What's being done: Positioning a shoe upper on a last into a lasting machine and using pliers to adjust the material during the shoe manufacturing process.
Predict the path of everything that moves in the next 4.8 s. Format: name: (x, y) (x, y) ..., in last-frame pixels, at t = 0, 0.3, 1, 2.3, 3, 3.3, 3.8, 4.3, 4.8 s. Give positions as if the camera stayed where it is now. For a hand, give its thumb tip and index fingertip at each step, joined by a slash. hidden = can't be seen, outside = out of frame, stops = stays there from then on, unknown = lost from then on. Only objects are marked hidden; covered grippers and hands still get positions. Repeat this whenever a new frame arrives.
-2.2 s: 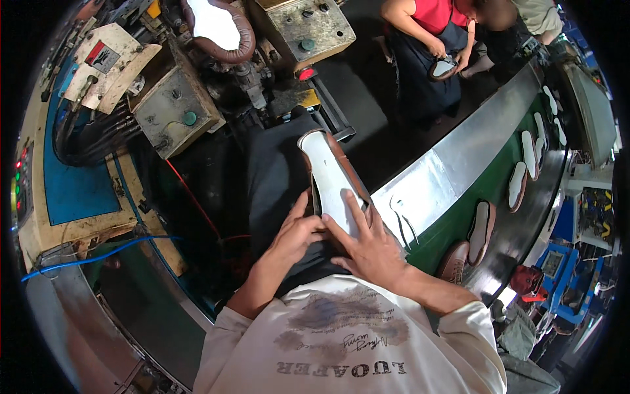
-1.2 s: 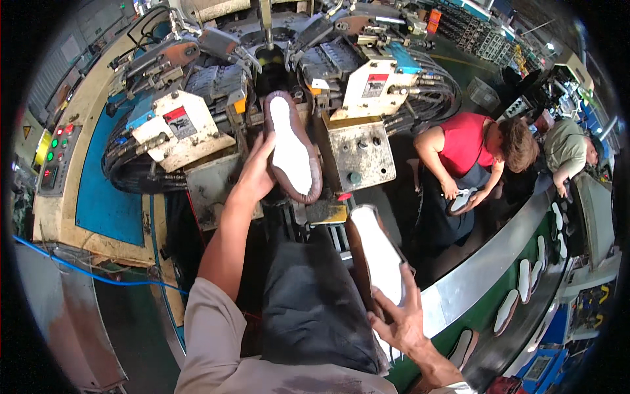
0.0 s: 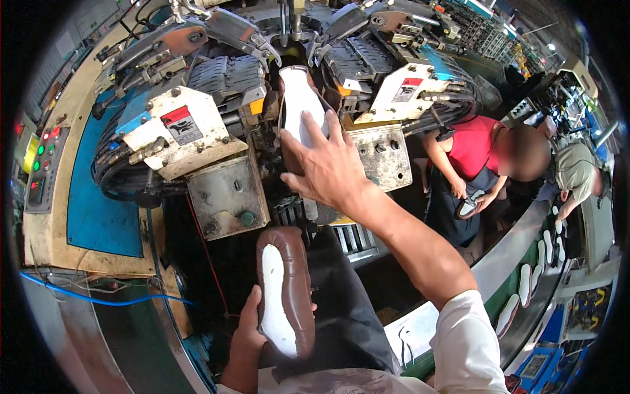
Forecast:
dark brown shoe on last with white insole: (285, 293) (298, 262) (315, 271) (344, 342) (356, 328) (356, 328) (356, 325) (361, 316) (361, 317)
brown shoe on last with white insole: (304, 116) (297, 84) (321, 216) stops
metal lasting pliers: (405, 345) (405, 345) (405, 345) (405, 345) (418, 344) (358, 345) (347, 351) (349, 356) (354, 350)
left hand: (252, 284)/(290, 276) (271, 252)/(301, 254) (290, 264)/(323, 263) (325, 338)/(317, 303) (314, 326)/(314, 313) (326, 353)/(326, 318) (329, 351)/(328, 315) (344, 354)/(331, 317) (348, 354)/(330, 318)
right hand: (289, 176)/(285, 131) (277, 129)/(280, 89) (326, 233)/(323, 190) (355, 350)/(351, 313) (422, 335)/(417, 331) (364, 357)/(370, 360) (349, 364)/(359, 369) (354, 367)/(358, 362) (365, 361)/(371, 358)

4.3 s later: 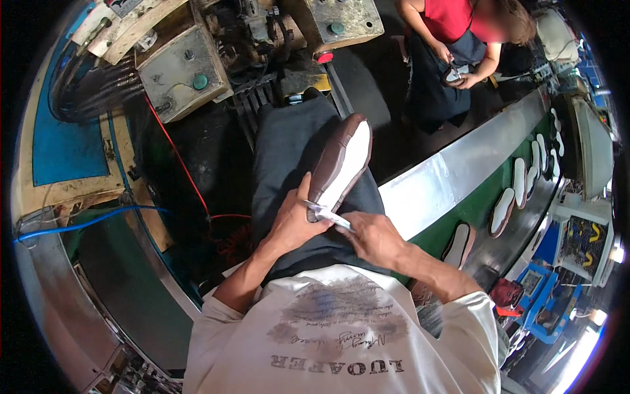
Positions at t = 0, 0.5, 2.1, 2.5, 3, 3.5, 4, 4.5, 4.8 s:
dark brown shoe on last with white insole: (341, 167) (340, 170) (344, 174) (343, 174) (328, 189) (310, 172) (302, 172) (310, 173) (296, 178)
metal lasting pliers: (330, 215) (338, 213) (343, 210) (340, 213) (394, 176) (340, 188) (344, 104) (323, 131) (325, 109)
left hand: (328, 223)/(306, 176) (333, 223)/(305, 176) (323, 221)/(306, 181) (329, 229)/(307, 178) (302, 227)/(304, 178) (289, 181)/(305, 168) (299, 200)/(289, 171) (322, 208)/(294, 167) (307, 210)/(291, 170)
right hand: (340, 233)/(343, 225) (354, 228)/(361, 225) (351, 226)/(362, 220) (348, 225)/(359, 220) (386, 196)/(389, 157) (331, 210)/(341, 206) (345, 144)/(347, 133) (352, 141)/(348, 135) (339, 134)/(342, 125)

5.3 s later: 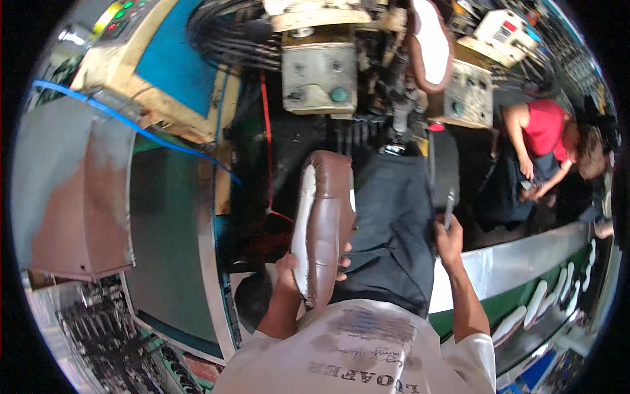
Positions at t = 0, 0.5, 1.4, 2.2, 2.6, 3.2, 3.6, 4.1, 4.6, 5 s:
dark brown shoe on last with white insole: (323, 229) (174, 200) hidden (166, 187) stops
brown shoe on last with white insole: (437, 349) (437, 349) (420, 361) (452, 241) (437, 245) (434, 244) (436, 247) (435, 235) (432, 229) (425, 216)
metal lasting pliers: (449, 211) (476, 281) (470, 288) stops
left hand: (292, 260)/(339, 230) (188, 217)/(194, 200) (377, 175)/(384, 164) (441, 227)/(435, 193) (421, 216)/(426, 195) (434, 207)/(430, 186) (425, 205)/(430, 192) (430, 208)/(425, 188) (415, 180)/(420, 176) (408, 172)/(412, 167)
right hand: (438, 223)/(438, 219) (463, 279)/(475, 280) (400, 359)/(408, 365) (447, 231)/(459, 215) (445, 235)/(448, 217) (421, 223)/(452, 202) (448, 227)/(446, 210) (395, 275)/(431, 242) (407, 279)/(404, 256) (397, 274)/(394, 250)

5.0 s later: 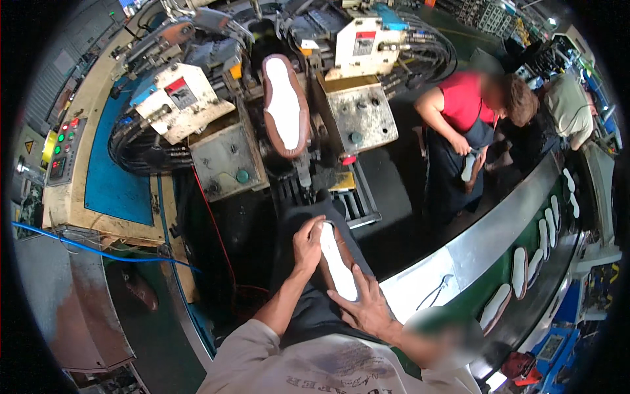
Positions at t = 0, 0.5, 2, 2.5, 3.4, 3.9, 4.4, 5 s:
brown shoe on last with white insole: (285, 104) (285, 104) (236, 199) (266, 170) (255, 250) (223, 286) (243, 271) (140, 309)
brown shoe on last with white insole: (339, 262) (350, 256) (272, 83) (263, 54) (274, 63) stops
left hand: (319, 224)/(323, 218) (307, 206)/(303, 195) (224, 241)/(223, 203) (269, 213)/(244, 174) (261, 269)/(243, 244) (229, 308)/(218, 283) (260, 296)/(227, 270) (160, 318)/(155, 312)
right hand: (344, 314)/(328, 296) (353, 308)/(344, 286) (276, 133)/(266, 101) (259, 84)/(254, 60) (290, 241)/(296, 218) (246, 282)/(238, 277) (269, 272)/(261, 271) (341, 252)/(336, 247)

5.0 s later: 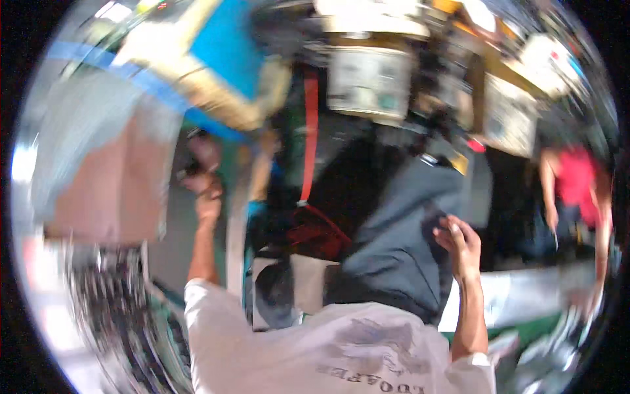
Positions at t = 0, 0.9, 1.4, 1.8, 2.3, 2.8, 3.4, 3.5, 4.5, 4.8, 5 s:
brown shoe on last with white insole: (198, 180) (201, 142) stops
brown shoe on last with white insole: hidden (443, 358) (463, 253) (438, 255) (437, 256) (442, 256) (442, 263) (441, 262) (448, 247) (447, 241) (474, 243)
left hand: (215, 197)/(212, 189) (454, 282)/(469, 267) (459, 244)/(467, 227) (448, 232)/(460, 199) (459, 226)/(466, 205) (462, 229)/(474, 213) (456, 231)/(461, 219) (457, 232)/(460, 218) (455, 198)/(456, 189) (450, 193)/(450, 192) (439, 114)/(440, 119)
right hand: (454, 224)/(447, 217) (441, 359)/(446, 358) (475, 277)/(475, 258) (448, 246)/(473, 220) (442, 242)/(473, 218) (456, 247)/(481, 212) (466, 237)/(473, 221) (465, 236)/(473, 220) (423, 295)/(433, 271) (426, 293)/(435, 268) (445, 293)/(460, 267)

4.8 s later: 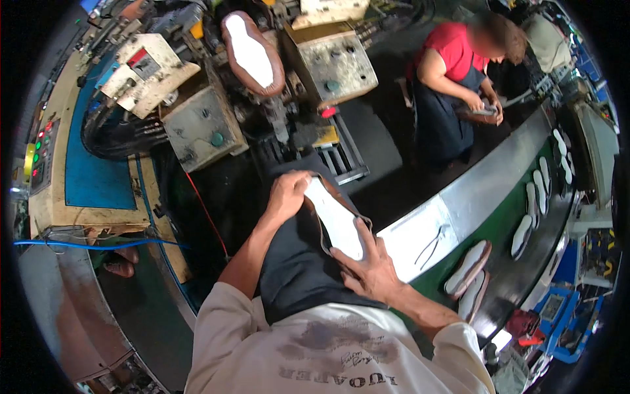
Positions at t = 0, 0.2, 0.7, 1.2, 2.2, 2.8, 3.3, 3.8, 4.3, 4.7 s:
brown shoe on last with white insole: (253, 53) (253, 53) (224, 87) (222, 217) (295, 179) (299, 196) (307, 234) (280, 245) (316, 231) (342, 220)
brown shoe on last with white insole: (338, 219) (358, 207) (290, 49) (255, 49) (239, 9) (232, 25) (232, 25) hidden hidden hidden
left hand: (310, 179)/(313, 176) (254, 123)/(261, 124) (204, 87)/(231, 85) (190, 221)/(231, 206) (278, 170)/(302, 175) (285, 189)/(298, 177) (281, 254)/(317, 233) (276, 275)/(288, 237) (293, 246)/(282, 221) (327, 261)/(310, 226)
right hand: (350, 274)/(337, 252) (361, 266)/(355, 238) (295, 107)/(283, 67) (248, 100)/(244, 62) (226, 43)/(223, 14) (337, 142)/(326, 140) (354, 178)/(333, 165) (282, 234)/(293, 188) (379, 206)/(382, 182) (434, 252)/(446, 252)

